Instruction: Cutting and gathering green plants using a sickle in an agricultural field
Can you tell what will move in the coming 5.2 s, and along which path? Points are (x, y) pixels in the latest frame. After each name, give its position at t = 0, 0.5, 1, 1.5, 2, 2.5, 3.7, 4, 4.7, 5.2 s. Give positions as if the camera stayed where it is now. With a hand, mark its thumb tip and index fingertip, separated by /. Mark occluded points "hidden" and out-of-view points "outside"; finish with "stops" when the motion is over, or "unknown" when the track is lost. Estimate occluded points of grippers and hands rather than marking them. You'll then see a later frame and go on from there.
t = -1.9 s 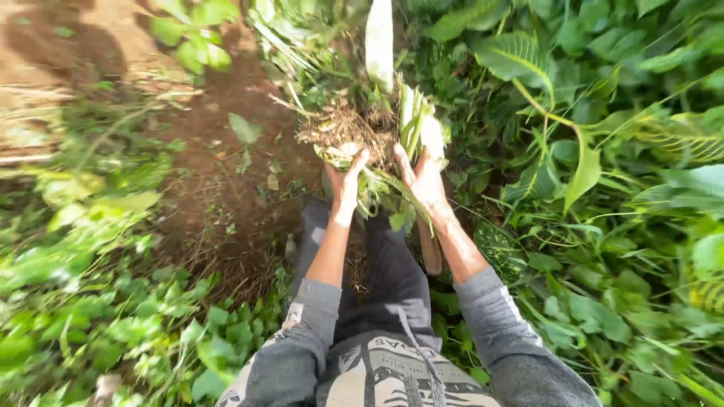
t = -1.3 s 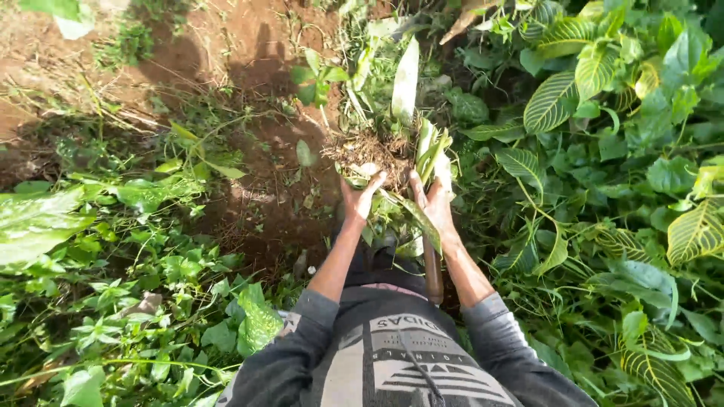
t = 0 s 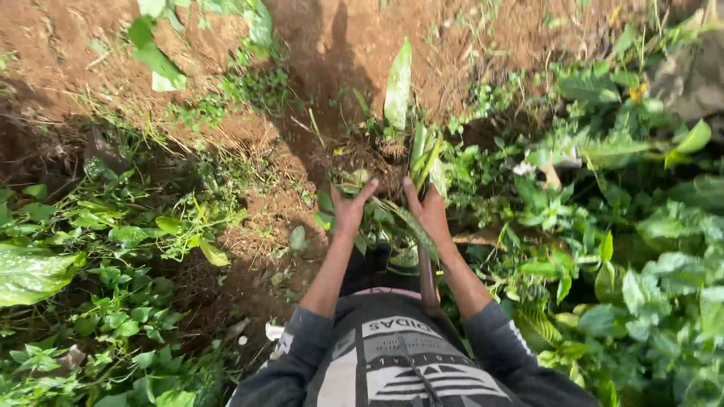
sickle with wooden handle: (427, 243) (407, 144) outside outside outside outside hidden outside outside outside
bundle of leaves with muddy roots: (387, 164) (362, 111) (345, 22) outside outside outside outside stops
left hand: (376, 179)/(332, 183) (343, 66)/(298, 96) outside outside outside unknown
right hand: (402, 184)/(410, 199) (376, 84)/(389, 105) outside outside outside outside unknown

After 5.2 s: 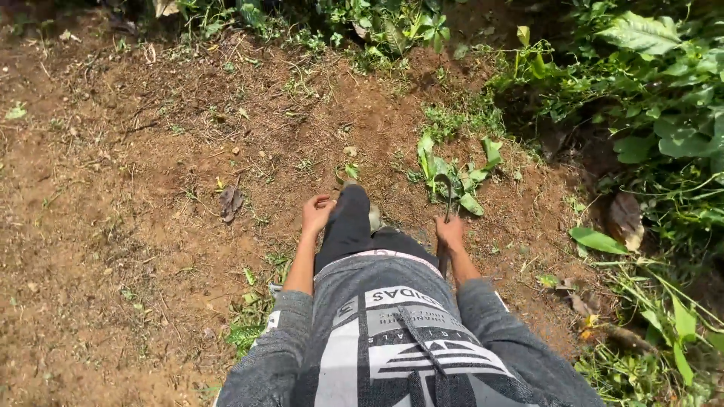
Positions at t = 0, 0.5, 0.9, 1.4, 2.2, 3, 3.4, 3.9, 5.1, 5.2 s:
sickle with wooden handle: (448, 211) (449, 195) (458, 148) (480, 77) (475, 59) (493, 2) outside outside outside outside
left hand: (337, 202)/(330, 195) (344, 129)/(340, 125) (358, 81)/(357, 75) (366, 28)/(364, 24) outside outside outside outside outside outside
right hand: (434, 219)/(434, 223) (434, 199)/(434, 207) (440, 152)/(443, 164) (464, 81)/(466, 90) (457, 60)/(458, 72) (486, 2)/(484, 13) outside outside outside outside

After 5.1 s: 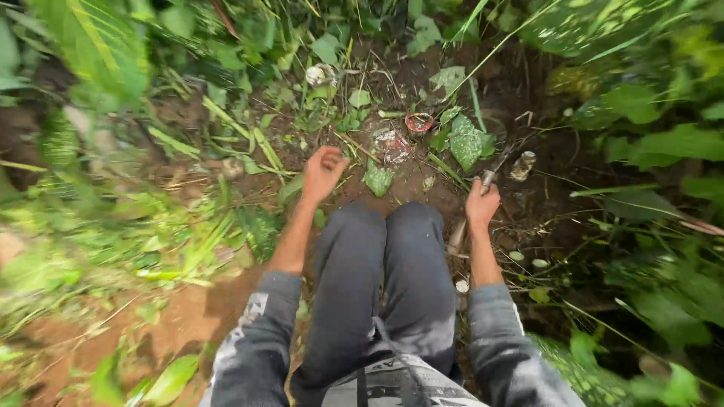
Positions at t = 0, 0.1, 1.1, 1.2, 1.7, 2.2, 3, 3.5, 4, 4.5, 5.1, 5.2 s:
sickle with wooden handle: (490, 177) (483, 174) (423, 178) (395, 175) (356, 137) (360, 113) (377, 73) (382, 93) (351, 163) (314, 115) (415, 120) (390, 109)
red-rimmed plastic cup: (419, 122) (419, 122) (382, 146) (343, 150) (290, 167) (291, 149) (298, 144) (294, 147) (289, 141) (304, 140) hidden hidden
whitish stem stump: (320, 76) (320, 76) hidden hidden (301, 101) (298, 113) (322, 159) (319, 164) (336, 201) stops
thick green cut stalk: (267, 150) (267, 150) (267, 150) (267, 150) (267, 150) (267, 150) (267, 150) (267, 150) (267, 150) (303, 121) (331, 146) (333, 144)
left hand: (345, 158)/(340, 153) (381, 153)/(370, 133) (395, 157)/(382, 140) (366, 154)/(346, 144) (322, 179)/(264, 185) (316, 150)/(276, 153) (323, 143)/(282, 137) (324, 146)/(279, 143) (305, 131)/(257, 141) (305, 148)/(294, 125) (359, 188)/(325, 144) (352, 183)/(332, 145)
right hand: (476, 180)/(478, 188) (472, 176)/(475, 184) (405, 209)/(409, 215) (390, 200)/(396, 205) (351, 164)/(354, 161) (351, 137)/(355, 137) (371, 86)/(370, 89) (366, 113)/(374, 110) (360, 190)/(358, 181) (327, 123)/(328, 121) (400, 141)/(397, 137) (382, 128)/(382, 128)

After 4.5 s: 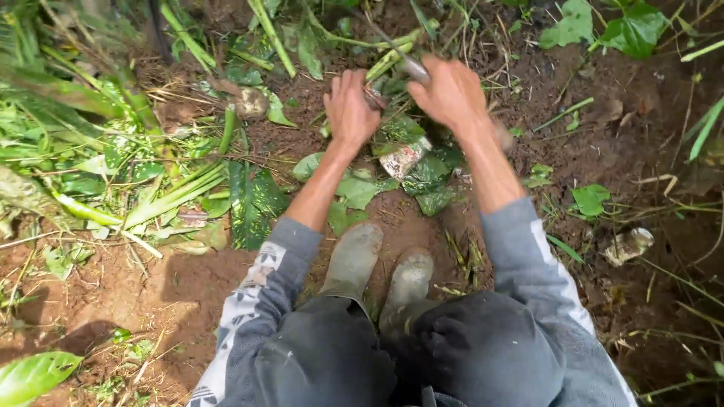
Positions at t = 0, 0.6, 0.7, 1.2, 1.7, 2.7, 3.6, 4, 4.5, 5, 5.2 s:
sickle with wooden handle: (405, 62) (551, 117) (515, 93) (485, 195) (462, 187) (458, 195) (506, 171) (484, 149) (511, 169) (465, 136) (452, 151)
red-rimmed plastic cup: (371, 99) hidden hidden hidden hidden (362, 196) (362, 196) (362, 196) (362, 196) hidden hidden
thick green cut stalk: (390, 59) (414, 112) (414, 112) (407, 123) (378, 116) (368, 110) (364, 109) (362, 108) (379, 109) (363, 119) (363, 119)
left hand: (366, 111)/(366, 73) (426, 189)/(406, 105) (416, 181)/(414, 113) (419, 176)/(413, 106) (481, 132)/(437, 55) (354, 138)/(365, 130) (401, 167)/(376, 83) (437, 127)/(427, 84) (438, 145)/(435, 148) (391, 215)/(367, 155) (370, 198)/(373, 164)
right hand: (419, 80)/(421, 79) (512, 143)/(510, 136) (489, 117)/(490, 117) (461, 226)/(462, 231) (446, 218)/(448, 205) (445, 229)/(448, 229) (487, 197)/(484, 196) (475, 177)/(471, 175) (486, 208)/(485, 209) (450, 178)/(461, 165) (445, 192)/(449, 191)

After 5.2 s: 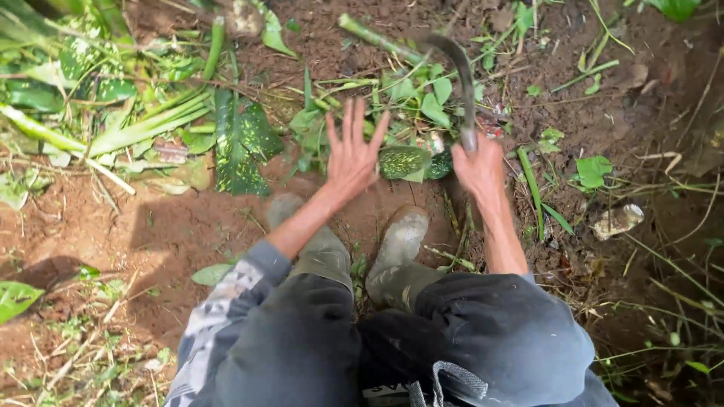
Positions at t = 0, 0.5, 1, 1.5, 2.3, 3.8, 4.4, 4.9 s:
sickle with wooden handle: (468, 107) (450, 168) (255, 110) (200, 76) (274, 99) (293, 154) (257, 121) (285, 89)
bundle of cut green stalks and leaves: (107, 102) (107, 102) (107, 102) (107, 102) (177, 127) (175, 124) (193, 121) (204, 128)
left hand: (374, 152)/(385, 111) (371, 110)/(397, 97) (138, 110)/(139, 100) (246, 188)/(134, 157) (223, 142)/(209, 194) (203, 135)/(149, 178) (231, 150)/(204, 196) (251, 160)/(215, 181)
right hand: (456, 152)/(459, 152) (439, 216)/(447, 225) (290, 146)/(294, 150) (226, 119)/(229, 104) (300, 143)/(303, 136) (313, 194)/(324, 183) (280, 160)/(286, 145) (309, 142)/(305, 135)

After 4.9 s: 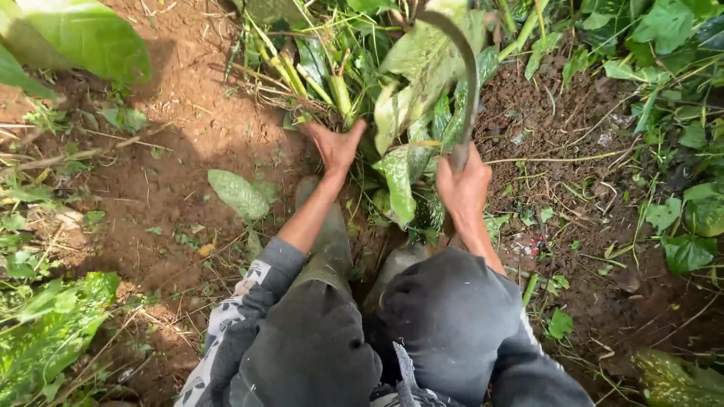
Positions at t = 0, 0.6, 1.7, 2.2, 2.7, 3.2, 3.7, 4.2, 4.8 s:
sickle with wooden handle: (469, 113) (428, 114) (414, 130) (459, 161) (425, 100) (415, 108) (428, 110) hidden hidden
bundle of cut green stalks and leaves: (351, 74) (349, 81) (366, 82) (367, 84) (352, 89) (353, 92) (370, 69) hidden hidden
left hand: (362, 128)/(310, 116) (359, 128)/(309, 116) (384, 121)/(331, 110) (374, 123)/(320, 112) (361, 127)/(320, 123) (366, 126)/(314, 119) (389, 109)/(375, 138) (578, 99)/(492, 186) unknown
right hand: (446, 161)/(447, 155) (417, 125)/(416, 137) (410, 151)/(413, 155) (446, 181)/(436, 191) (416, 110)/(403, 143) (383, 118)/(411, 124) (410, 116)/(417, 127) unknown

